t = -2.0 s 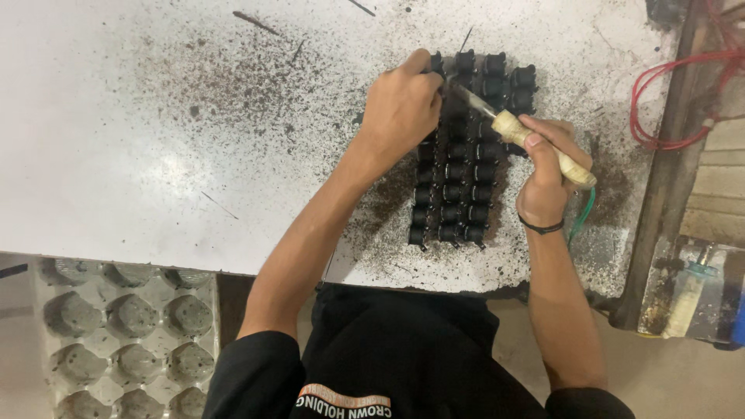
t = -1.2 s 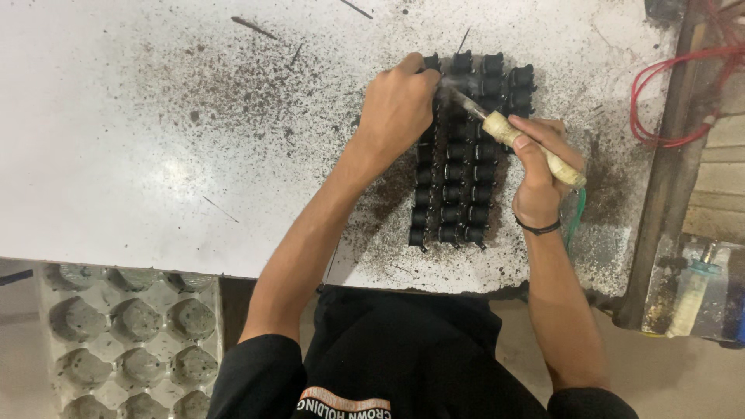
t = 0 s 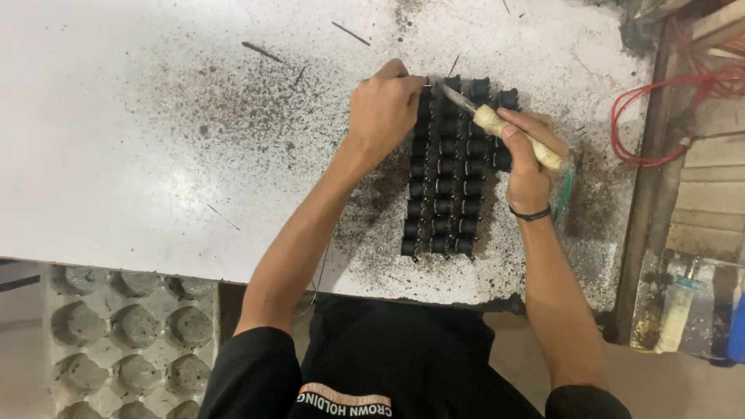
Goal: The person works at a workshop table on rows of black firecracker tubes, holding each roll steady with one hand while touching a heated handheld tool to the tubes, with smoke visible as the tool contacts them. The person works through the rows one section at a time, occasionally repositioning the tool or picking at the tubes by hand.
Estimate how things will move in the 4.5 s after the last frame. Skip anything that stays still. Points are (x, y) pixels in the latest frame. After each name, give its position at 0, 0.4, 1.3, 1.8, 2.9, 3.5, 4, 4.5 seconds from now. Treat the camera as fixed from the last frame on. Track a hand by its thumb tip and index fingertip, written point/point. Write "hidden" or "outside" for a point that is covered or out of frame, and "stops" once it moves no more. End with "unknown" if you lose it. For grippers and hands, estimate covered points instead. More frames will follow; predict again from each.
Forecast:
soldering iron with cream handle: (501, 127) (502, 125) (499, 127) (500, 127) (531, 124) (532, 127) (528, 126) (528, 152)
left hand: (412, 88)/(419, 84) (421, 83)/(423, 85) (420, 86)/(422, 88) (420, 85)/(419, 89) (448, 83)/(447, 88) (448, 87)/(447, 91) (447, 83)/(445, 88) (442, 107)/(447, 101)
right hand: (508, 132)/(504, 118) (513, 129)/(504, 115) (514, 130)/(507, 116) (515, 130)/(508, 115) (548, 128)/(537, 114) (553, 131)/(542, 117) (545, 130)/(535, 117) (542, 160)/(535, 142)

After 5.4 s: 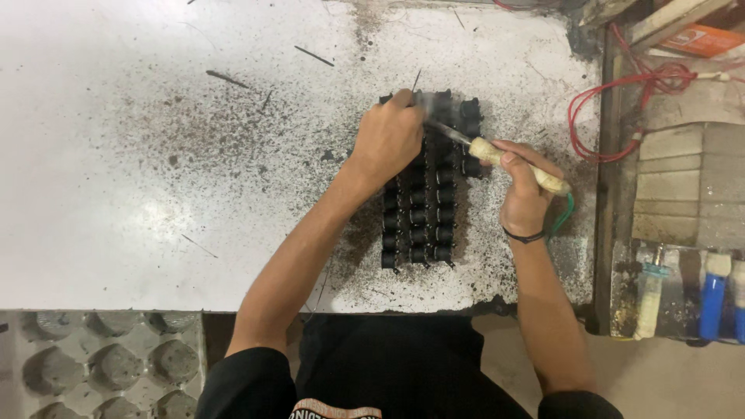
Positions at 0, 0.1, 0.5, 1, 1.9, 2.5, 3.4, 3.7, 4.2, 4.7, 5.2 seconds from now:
soldering iron with cream handle: (494, 155) (500, 154) (496, 154) (514, 163) (494, 175) (493, 177) (496, 198) (493, 197) (498, 198) (496, 196) (500, 219)
left hand: (413, 121)/(426, 103) (415, 123)/(420, 116) (415, 117)/(419, 116) (417, 117)/(417, 111) (413, 142)/(418, 137) (409, 142)/(417, 137) (408, 160)/(416, 151) (418, 158)/(420, 154) (418, 163)/(417, 161) (414, 158)/(417, 155) (407, 171)/(413, 159)
right hand: (509, 158)/(498, 143) (511, 158)/(501, 143) (507, 159)/(501, 143) (527, 170)/(520, 152) (509, 179)/(499, 166) (508, 184)/(501, 167) (508, 208)/(502, 190) (506, 203)/(499, 186) (512, 204)/(504, 184) (509, 204)/(503, 187) (516, 227)/(513, 208)

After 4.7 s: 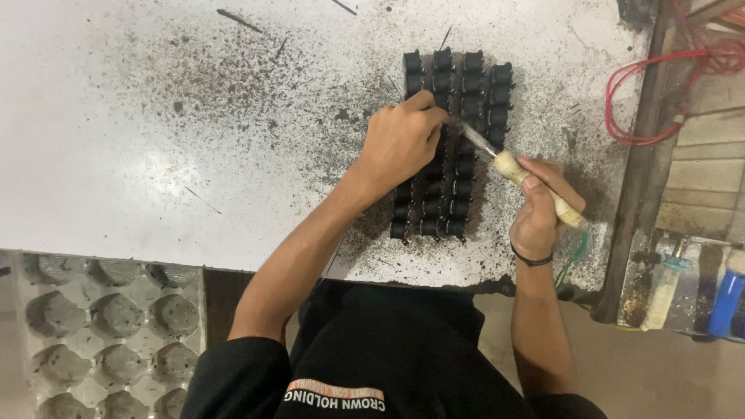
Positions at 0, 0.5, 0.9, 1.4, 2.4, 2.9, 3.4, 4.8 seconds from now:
soldering iron with cream handle: (517, 173) (518, 197) (506, 199) (510, 198) (509, 195) (505, 197) (519, 212) (505, 218)
left hand: (433, 125)/(437, 123) (425, 138)/(433, 126) (431, 148)/(438, 141) (428, 148)/(433, 146) (428, 147)/(436, 138) (432, 146)/(434, 139) (424, 159)/(427, 145) (427, 174)/(434, 168)
right hand: (530, 183)/(526, 164) (535, 207)/(534, 187) (519, 209)/(516, 186) (524, 206)/(519, 186) (522, 207)/(518, 187) (516, 206)/(513, 185) (535, 223)/(533, 201) (518, 228)/(514, 207)

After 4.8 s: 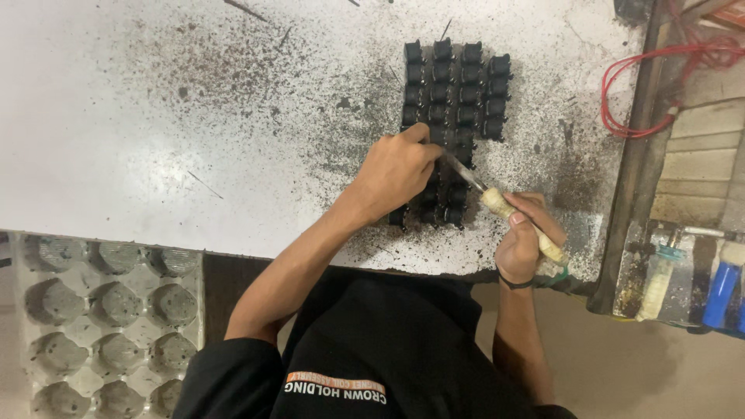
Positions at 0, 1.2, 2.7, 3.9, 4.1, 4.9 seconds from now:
soldering iron with cream handle: (503, 208) (506, 210) (506, 228) (496, 251) (498, 250) (503, 249)
left hand: (426, 164)/(433, 158) (434, 151)/(437, 143) (429, 183)/(435, 175) (425, 199)/(431, 190) (427, 205)/(431, 194) (430, 206)/(433, 195)
right hand: (515, 218)/(512, 198) (521, 220)/(519, 196) (514, 242)/(511, 218) (509, 263)/(507, 240) (512, 264)/(509, 238) (519, 264)/(513, 237)

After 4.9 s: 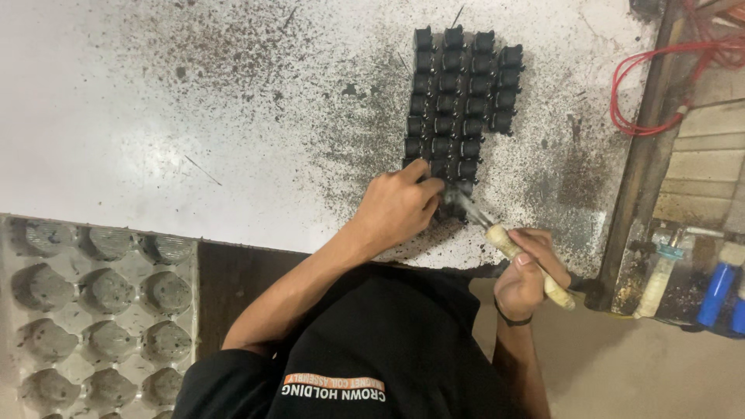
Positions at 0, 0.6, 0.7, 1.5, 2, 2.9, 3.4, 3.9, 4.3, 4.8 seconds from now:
soldering iron with cream handle: (505, 244) (509, 247) (503, 244) (492, 273) (494, 272) (495, 272) (491, 272) (542, 265) (514, 277) (513, 273)
left hand: (433, 199)/(437, 188) (425, 194)/(433, 186) (429, 196)/(434, 186) (419, 217)/(435, 203) (424, 218)/(432, 209) (422, 218)/(435, 203) (421, 216)/(432, 202) (419, 223)/(447, 202) (435, 221)/(456, 208) (444, 226)/(457, 211)
right hand: (521, 260)/(516, 233) (518, 262)/(517, 236) (516, 258)/(513, 235) (504, 290)/(505, 266) (510, 288)/(508, 266) (510, 287)/(508, 263) (507, 286)/(503, 267) (571, 289)/(556, 257) (537, 297)/(526, 271) (534, 289)/(525, 266)

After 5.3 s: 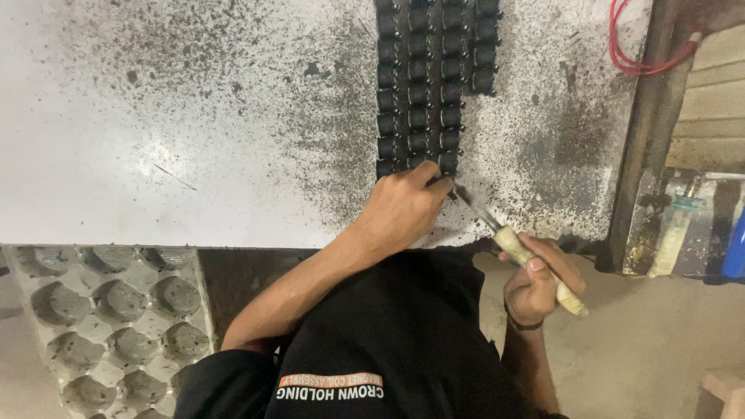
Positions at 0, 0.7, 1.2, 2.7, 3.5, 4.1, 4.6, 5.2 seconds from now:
soldering iron with cream handle: (514, 247) (545, 244) (523, 226) (519, 224) (525, 200) (523, 196) (525, 195) (536, 194)
left hand: (436, 196)/(447, 181) (434, 195)/(444, 178) (433, 175)/(449, 153) (437, 176)/(447, 163) (436, 155)/(449, 143) (441, 153)/(446, 145) (448, 148)/(455, 138) (446, 144)/(445, 139)
right hand: (539, 262)/(531, 236) (568, 261)/(558, 233) (546, 241)/(536, 216) (541, 238)/(532, 213) (549, 216)/(537, 192) (546, 208)/(533, 186) (550, 210)/(537, 186) (561, 204)/(550, 180)

